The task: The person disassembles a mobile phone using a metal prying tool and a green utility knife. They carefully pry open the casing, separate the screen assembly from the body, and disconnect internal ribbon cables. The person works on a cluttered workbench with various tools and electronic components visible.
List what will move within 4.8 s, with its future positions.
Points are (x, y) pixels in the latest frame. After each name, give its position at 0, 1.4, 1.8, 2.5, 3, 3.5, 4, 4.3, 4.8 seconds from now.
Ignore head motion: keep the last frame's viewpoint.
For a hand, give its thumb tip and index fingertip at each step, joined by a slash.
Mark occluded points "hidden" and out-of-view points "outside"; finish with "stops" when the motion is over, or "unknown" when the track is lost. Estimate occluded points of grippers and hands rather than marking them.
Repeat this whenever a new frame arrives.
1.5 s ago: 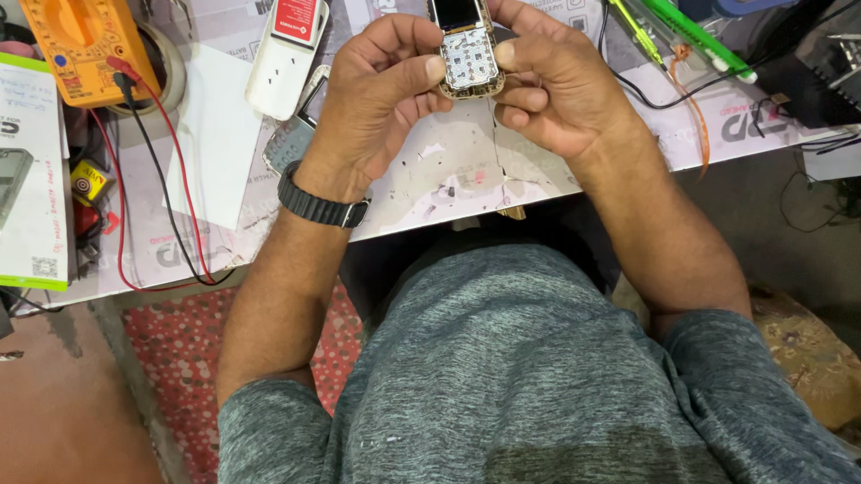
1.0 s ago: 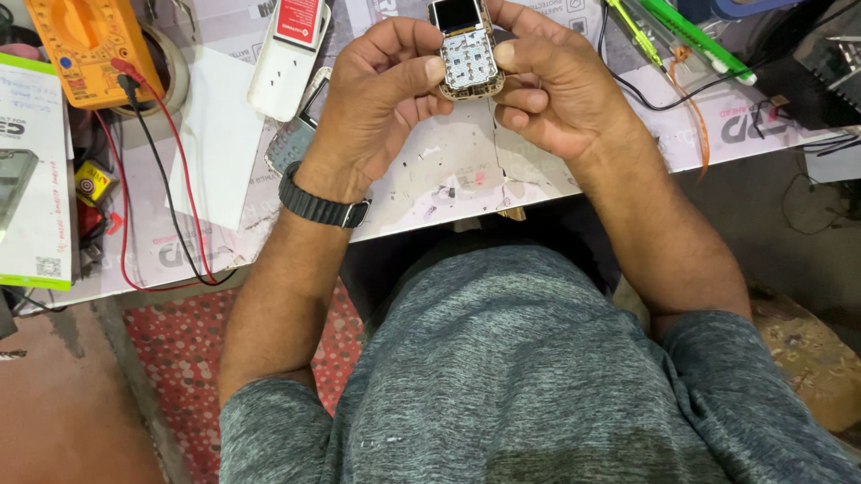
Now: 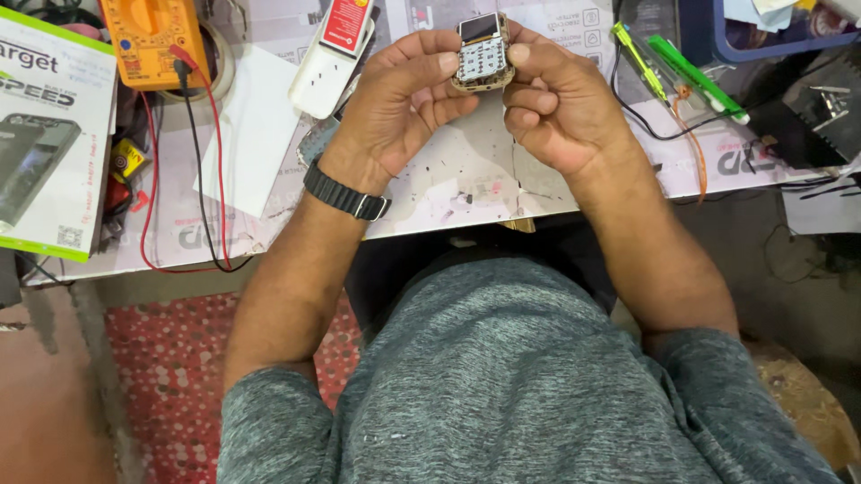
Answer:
opened keypad phone body with screen: (482, 51) (484, 48) (497, 67) (492, 85) (498, 90) (306, 100) (170, 150) (193, 146) (434, 74)
white phone front cover with grey keypad: (320, 137) (320, 137) (320, 137) (320, 137) (320, 137) (320, 137) (333, 128) (342, 113) (319, 108)
white phone back cover: (331, 62) (331, 62) (331, 62) (331, 62) (331, 62) (315, 63) (302, 65) (305, 53) (286, 35)
red phone battery: (347, 21) (347, 21) (347, 21) (347, 21) (347, 21) (341, 32) (336, 39) (325, 23) outside
left hand: (446, 58)/(458, 42) (452, 61)/(453, 41) (489, 107)/(475, 42) (503, 117)/(498, 70) (498, 113)/(503, 68) (285, 70)/(253, 110) (196, 167)/(139, 132) (221, 160)/(170, 129) (444, 92)/(429, 37)
right hand: (519, 49)/(497, 28) (517, 66)/(500, 18) (508, 111)/(517, 47) (587, 135)/(573, 130) (595, 357)/(593, 320) (443, 185)/(426, 143) (372, 134)/(335, 109) (376, 114)/(339, 90) (514, 14)/(481, 14)

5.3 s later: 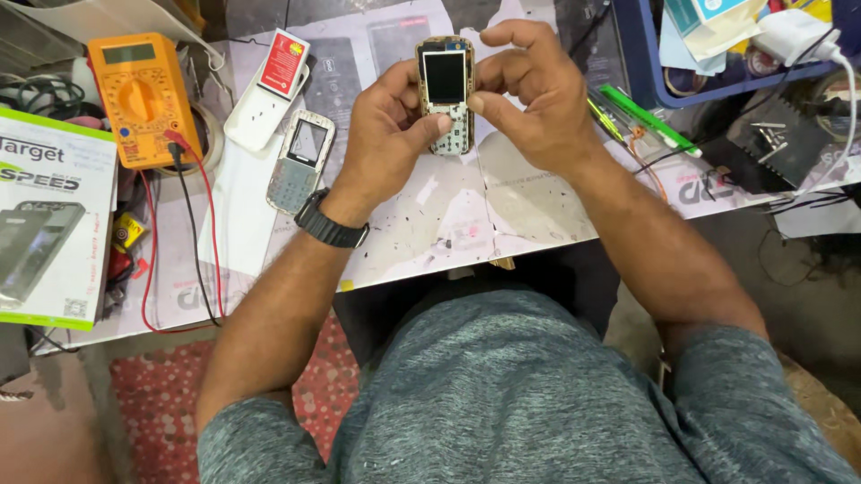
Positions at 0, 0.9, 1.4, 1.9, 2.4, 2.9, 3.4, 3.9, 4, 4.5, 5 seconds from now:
opened keypad phone body with screen: (447, 97) (444, 110) (445, 108) (446, 107) (446, 103) (451, 113) (438, 115) (443, 117) stops
left hand: (449, 122)/(449, 73) (450, 126)/(454, 70) (445, 143)/(450, 70) (443, 140)/(449, 71) (445, 140)/(450, 79) (446, 149)/(457, 89) (444, 130)/(450, 85) (446, 118)/(456, 93) (448, 117)/(455, 92) (445, 113)/(459, 93) (444, 106)/(457, 90)
right hand: (475, 102)/(493, 44) (476, 116)/(468, 53) (458, 115)/(459, 54) (463, 116)/(475, 72) (470, 128)/(480, 118) (464, 110)/(482, 86) (596, 87)/(605, 76) (665, 130)/(668, 115) (643, 138)/(649, 127) (650, 152)/(648, 146) (516, 178)/(531, 169)

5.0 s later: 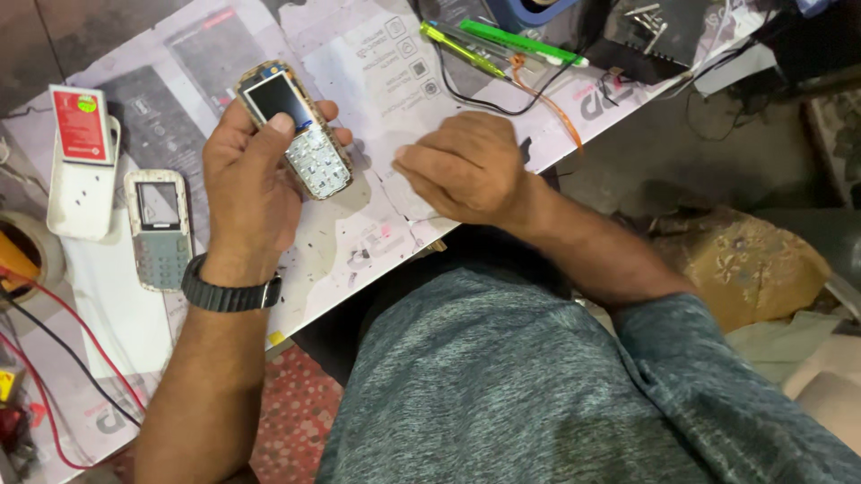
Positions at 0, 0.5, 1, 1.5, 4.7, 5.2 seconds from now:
right hand: (399, 165)/(405, 154) (388, 175)/(390, 163) (417, 189)/(419, 168) outside unknown

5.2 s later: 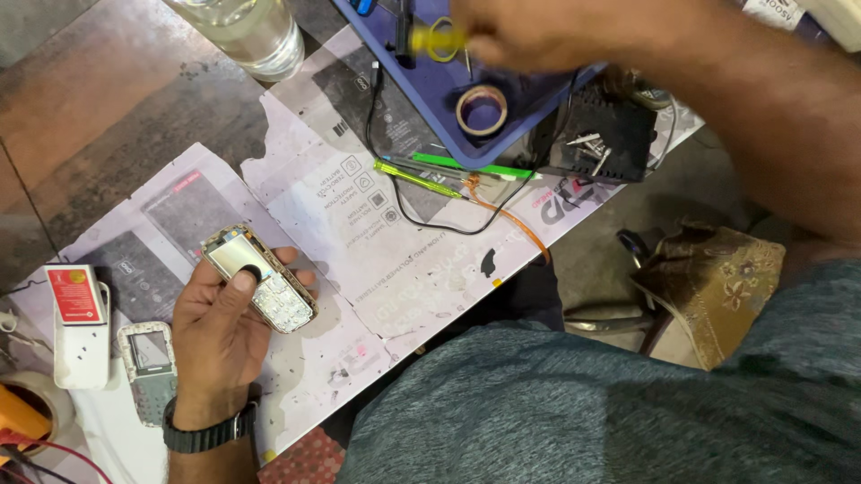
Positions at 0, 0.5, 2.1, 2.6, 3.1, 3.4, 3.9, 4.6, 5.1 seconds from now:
opened keypad phone body with screen: (260, 278) (267, 275) (281, 289) (275, 281) (258, 290) (251, 288) (273, 291) (273, 290) (267, 294)
flat dark metal prying blade: hidden hidden hidden hidden (350, 252) (353, 240) (363, 229) (350, 244) (340, 236)
yellow-handled screwdriver: (444, 40) (609, 47) hidden hidden hidden hidden hidden hidden hidden
left hand: (246, 274)/(258, 245) (253, 272)/(262, 244) (270, 283)/(274, 249) (249, 275)/(263, 244) (216, 286)/(239, 244) (224, 294)/(240, 243) (249, 298)/(272, 243) (219, 289)/(271, 241) (184, 289)/(267, 244)
right hand: (486, 59)/(491, 40) (580, 84)/(577, 65) (429, 41)/(430, 16) (404, 151)/(392, 137) (307, 268)/(313, 253) (311, 251)/(317, 239) (314, 240)/(322, 229) (298, 245)/(307, 239) (295, 252)/(296, 240)

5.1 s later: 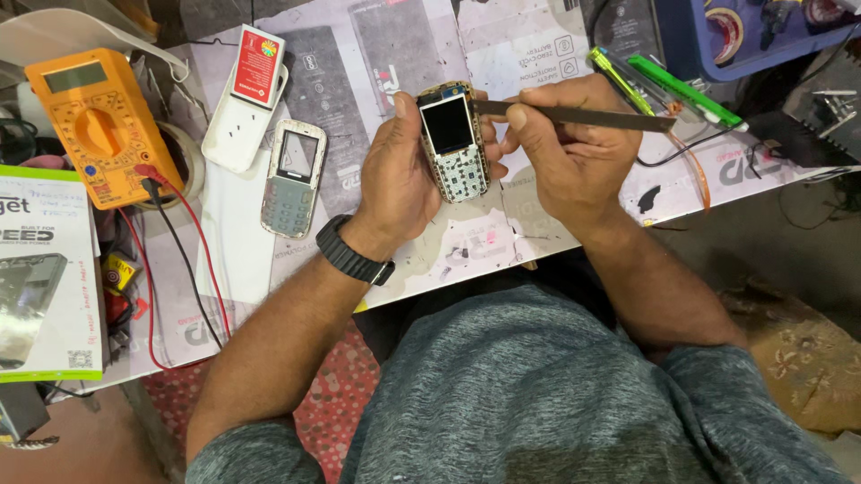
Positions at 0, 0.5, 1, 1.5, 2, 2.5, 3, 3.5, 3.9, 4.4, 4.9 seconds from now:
opened keypad phone body with screen: (453, 144) (451, 147) (464, 144) (464, 154) (466, 164) (465, 165) stops
flat dark metal prying blade: (576, 116) (576, 111) (594, 103) (580, 127) (580, 124) (566, 129) (547, 149) (523, 160) (501, 95) (528, 106) (550, 129)
left hand: (393, 96)/(476, 96) (390, 95)/(473, 101) (411, 98)/(486, 91) (435, 104)/(497, 122) (435, 110)/(495, 139) (447, 119)/(495, 148) (454, 127)/(483, 171) (453, 123)/(481, 164) (459, 129)/(478, 173) (457, 127)/(484, 172) (455, 124)/(490, 164)
right hand: (519, 111)/(528, 100) (522, 113)/(528, 98) (537, 97)/(551, 90) (506, 139)/(515, 116) (508, 141)/(506, 121) (510, 140)/(498, 127) (514, 151)/(491, 140) (499, 145)/(485, 139) (489, 113)/(487, 105) (497, 128)/(495, 118) (503, 137)/(492, 131)

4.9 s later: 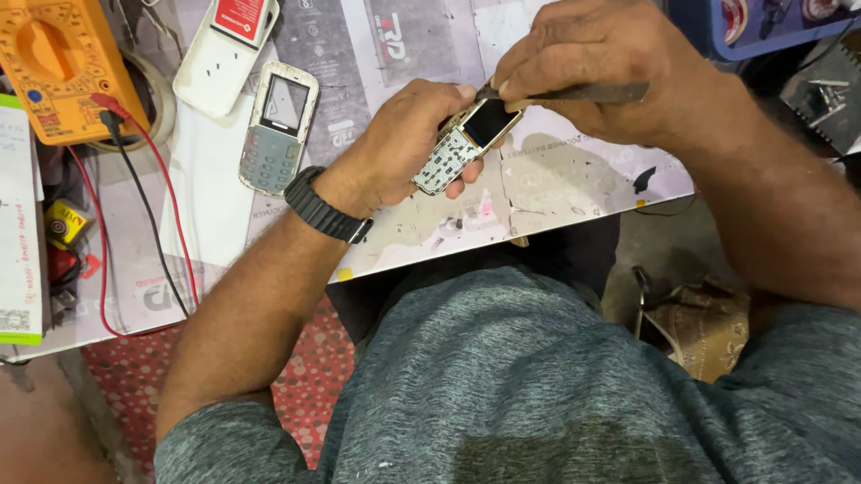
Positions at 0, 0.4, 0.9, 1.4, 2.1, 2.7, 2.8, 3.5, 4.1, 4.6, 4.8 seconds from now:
opened keypad phone body with screen: (470, 138) (465, 139) (465, 139) (473, 139) (478, 142) (481, 134) (483, 137) (485, 142) (488, 144) (481, 118) (486, 110)
flat dark metal prying blade: (572, 93) (571, 122) (557, 122) (539, 83) (516, 31) (665, 41) (666, 54) (631, 41) (604, 34) (656, 44) (657, 81)
left hand: (465, 87)/(498, 134) (464, 88)/(490, 139) (463, 87)/(486, 137) (470, 95)/(484, 141) (477, 102)/(492, 147) (468, 88)/(509, 119) (469, 87)/(510, 120) (470, 90)/(510, 127) (474, 87)/(506, 137) (453, 73)/(509, 89) (450, 84)/(502, 54)
right hand: (519, 101)/(511, 91) (522, 117)/(513, 100) (524, 115)/(511, 102) (501, 79)/(501, 77) (498, 64)/(498, 71) (581, 55)/(589, 42) (582, 60)/(596, 45) (579, 60)/(580, 52) (577, 56)/(571, 54) (601, 56)/(607, 43) (569, 89)/(595, 76)

